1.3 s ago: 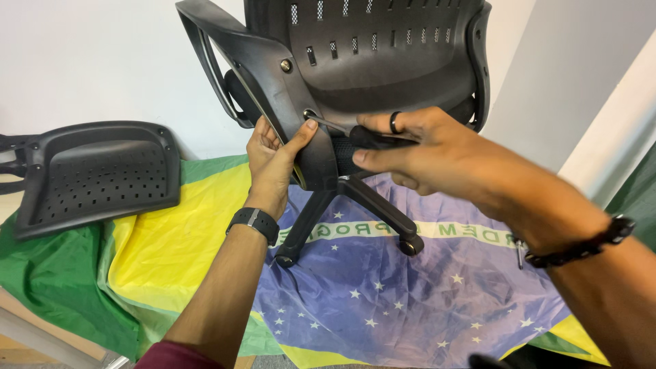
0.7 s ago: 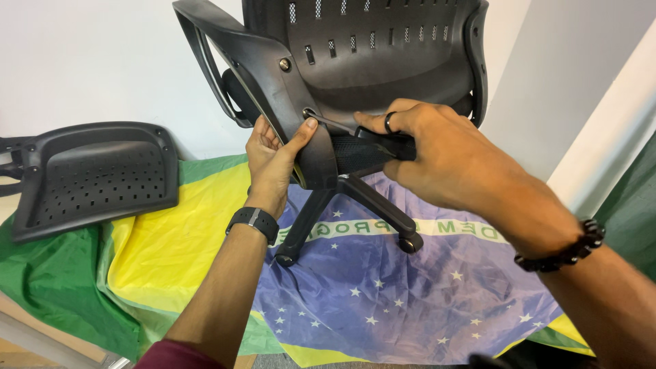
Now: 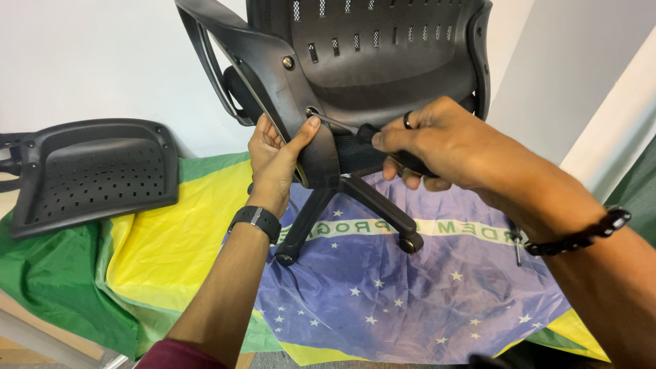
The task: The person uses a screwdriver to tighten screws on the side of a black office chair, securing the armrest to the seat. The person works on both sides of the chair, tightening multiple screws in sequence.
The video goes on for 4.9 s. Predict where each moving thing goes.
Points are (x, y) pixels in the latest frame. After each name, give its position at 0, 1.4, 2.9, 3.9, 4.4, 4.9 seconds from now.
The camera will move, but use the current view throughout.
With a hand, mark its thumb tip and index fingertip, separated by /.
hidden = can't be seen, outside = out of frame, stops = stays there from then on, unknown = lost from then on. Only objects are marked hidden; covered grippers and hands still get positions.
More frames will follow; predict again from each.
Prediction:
black-handled screwdriver: (373, 136) (372, 137) (359, 146) stops
left hand: (316, 122)/(297, 111) (315, 124)/(298, 110) (323, 113)/(334, 121) (320, 112)/(328, 124) (315, 113)/(338, 118) (321, 110)/(328, 123)
right hand: (373, 137)/(380, 167) (384, 131)/(369, 120) (357, 157)/(356, 144) (368, 123)/(347, 138) (368, 131)/(355, 146) (365, 125)/(352, 143)

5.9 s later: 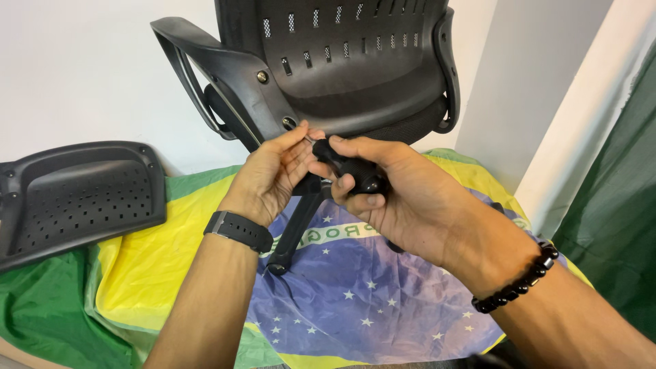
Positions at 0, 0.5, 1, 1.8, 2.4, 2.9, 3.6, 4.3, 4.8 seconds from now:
black-handled screwdriver: (335, 159) (334, 162) (348, 154) (348, 152) (347, 146) (343, 136) (352, 133) (356, 117) (324, 72)
left hand: (300, 122)/(314, 132) (296, 124)/(320, 124) (290, 140)/(230, 125) (300, 138)/(278, 119) (302, 137)/(278, 120) (301, 137)/(276, 119) (317, 131)/(241, 114) (320, 128)/(237, 118) (326, 127)/(236, 112)
right hand: (335, 137)/(329, 154) (338, 145)/(323, 154) (369, 144)/(347, 142) (363, 143)/(342, 159) (361, 153)/(368, 164) (350, 139)/(365, 135) (364, 140)/(372, 138) (373, 121)/(368, 147) (308, 133)/(328, 106)

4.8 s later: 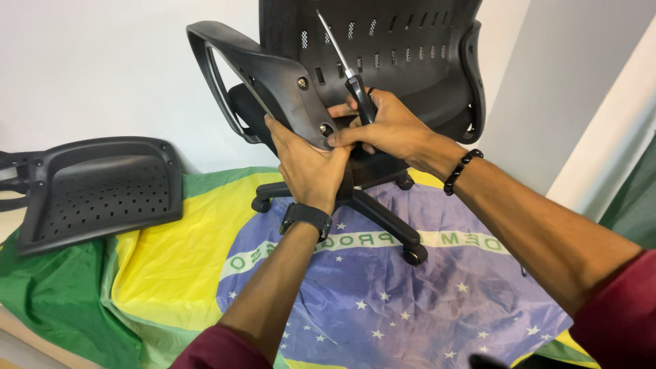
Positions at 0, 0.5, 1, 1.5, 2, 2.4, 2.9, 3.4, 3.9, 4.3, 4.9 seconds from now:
black-handled screwdriver: (353, 82) (333, 85) (332, 89) (338, 74) (329, 63) (329, 64) (317, 69) (324, 72) (373, 120) (413, 137) (439, 170)
small brass screw: (326, 129) (326, 129) (326, 129) (326, 129) (326, 129) (326, 129) (326, 129) (325, 130) (356, 149) (382, 163) (421, 186)
small brass screw: (302, 83) (302, 83) (302, 83) (302, 83) (302, 83) (302, 83) (297, 83) (310, 90) (354, 131) (387, 147) (415, 178)
left hand: (350, 135)/(263, 117) (348, 141)/(259, 119) (350, 143)/(259, 118) (350, 143)/(260, 120) (349, 145)/(260, 120) (349, 145)/(261, 121) (347, 142)/(263, 126) (323, 138)/(315, 130) (320, 136)/(317, 136) (362, 146)/(356, 146) (408, 185)/(408, 178)
right hand: (334, 141)/(354, 114) (327, 146)/(335, 116) (323, 148)/(339, 123) (317, 138)/(313, 97) (310, 88)/(328, 94) (304, 102)/(307, 84) (295, 98)/(290, 79) (312, 100)/(315, 92) (353, 141)/(355, 137) (393, 150)/(387, 145) (421, 184)/(414, 181)

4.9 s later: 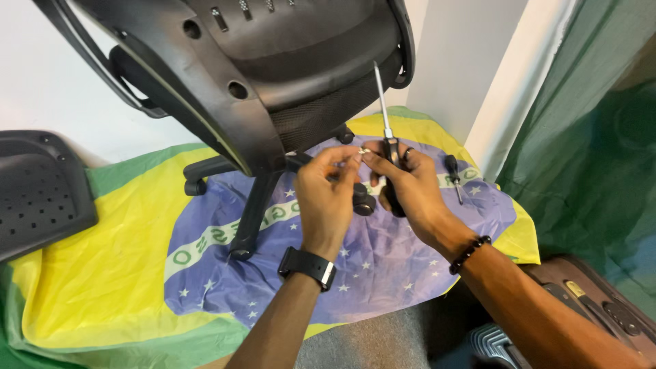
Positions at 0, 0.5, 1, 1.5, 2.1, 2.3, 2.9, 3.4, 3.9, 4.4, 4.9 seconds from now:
black-handled screwdriver: (390, 140) (420, 206) (418, 233) (433, 206) (479, 108) (474, 99) (463, 81) (461, 70) stops
black office chair: (285, 80) (285, 80) (285, 80) (285, 80) (334, 67) (331, 75) (322, 88) (348, 90) (328, 94) (316, 101) (312, 98)
small brass screw: (357, 155) (403, 191) (434, 217) (458, 235) stops
small brass screw: (364, 151) (408, 189) (438, 215) (460, 235) stops
small brass screw: hidden hidden hidden hidden hidden hidden (427, 27) (437, 41) (433, 43) (433, 51) (435, 55)
left hand: (357, 159)/(358, 151) (401, 229)/(406, 216) (411, 261)/(413, 243) (385, 207)/(380, 203) (348, 91)/(352, 111) (339, 110)/(347, 124) (297, 123)/(262, 152) (375, 81)/(336, 21) (320, 37)/outside (321, 21)/outside (317, 22)/outside
right hand: (372, 157)/(367, 155) (410, 214)/(410, 220) (416, 242)/(417, 235) (426, 214)/(432, 217) (466, 113)/(463, 116) (460, 106)/(460, 113) (473, 84)/(463, 102) (462, 75)/(457, 89) (462, 68)/(459, 87) (464, 68)/(458, 82) (459, 67)/(457, 83)

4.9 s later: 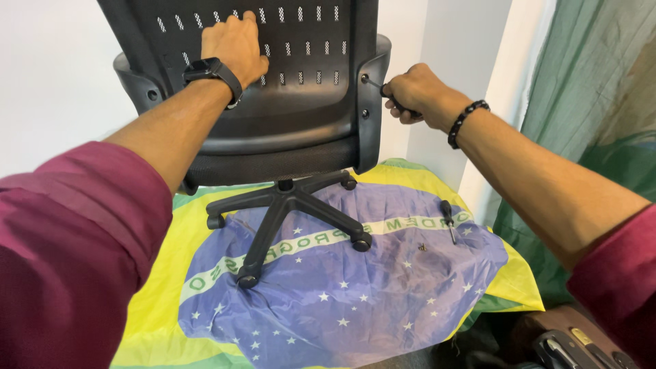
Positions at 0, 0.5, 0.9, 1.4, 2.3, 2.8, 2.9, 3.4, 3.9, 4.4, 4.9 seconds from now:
left hand: (263, 57)/(244, 23) (250, 61)/(238, 23) (270, 58)/(256, 5) (275, 49)/(259, 4) (274, 52)/(262, 4) (273, 46)/(261, 5) (274, 46)/(261, 10) (274, 48)/(262, 13) (272, 48)/(263, 6) (271, 53)/(263, 8) (279, 46)/(270, 7)
right hand: (385, 86)/(386, 99) (391, 84)/(387, 91) (389, 80)/(388, 90) (391, 83)/(399, 99) (396, 81)/(393, 91) (388, 86)/(394, 99) (390, 86)/(398, 101) (393, 88)/(398, 98) (398, 81)/(398, 88) stops

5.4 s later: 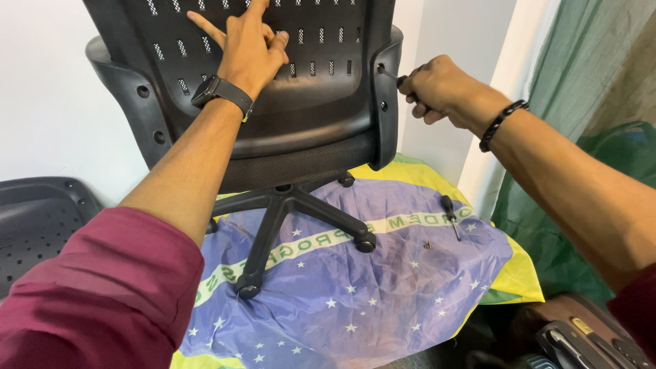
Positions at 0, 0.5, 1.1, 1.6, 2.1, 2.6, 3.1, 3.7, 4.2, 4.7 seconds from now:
black-handled screwdriver: (404, 82) (412, 79) (410, 80) (420, 79) (412, 79) (407, 76) (409, 81) (405, 74) stops
left hand: (284, 32)/outside (277, 39)/outside (169, 101)/(142, 120) (172, 103)/(137, 124) (173, 102)/(135, 124) (167, 100)/(130, 122) (164, 102)/(131, 124) (158, 102)/(130, 121) stops
right hand: (404, 87)/(409, 98) (422, 67)/(413, 81) (415, 79)/(417, 93) (424, 91)/(429, 82) (421, 85)/(422, 92) (405, 74)/(410, 66) (418, 77)/(416, 87) (406, 70)/(406, 78) (417, 87)/(419, 77) (412, 75)/(414, 88)

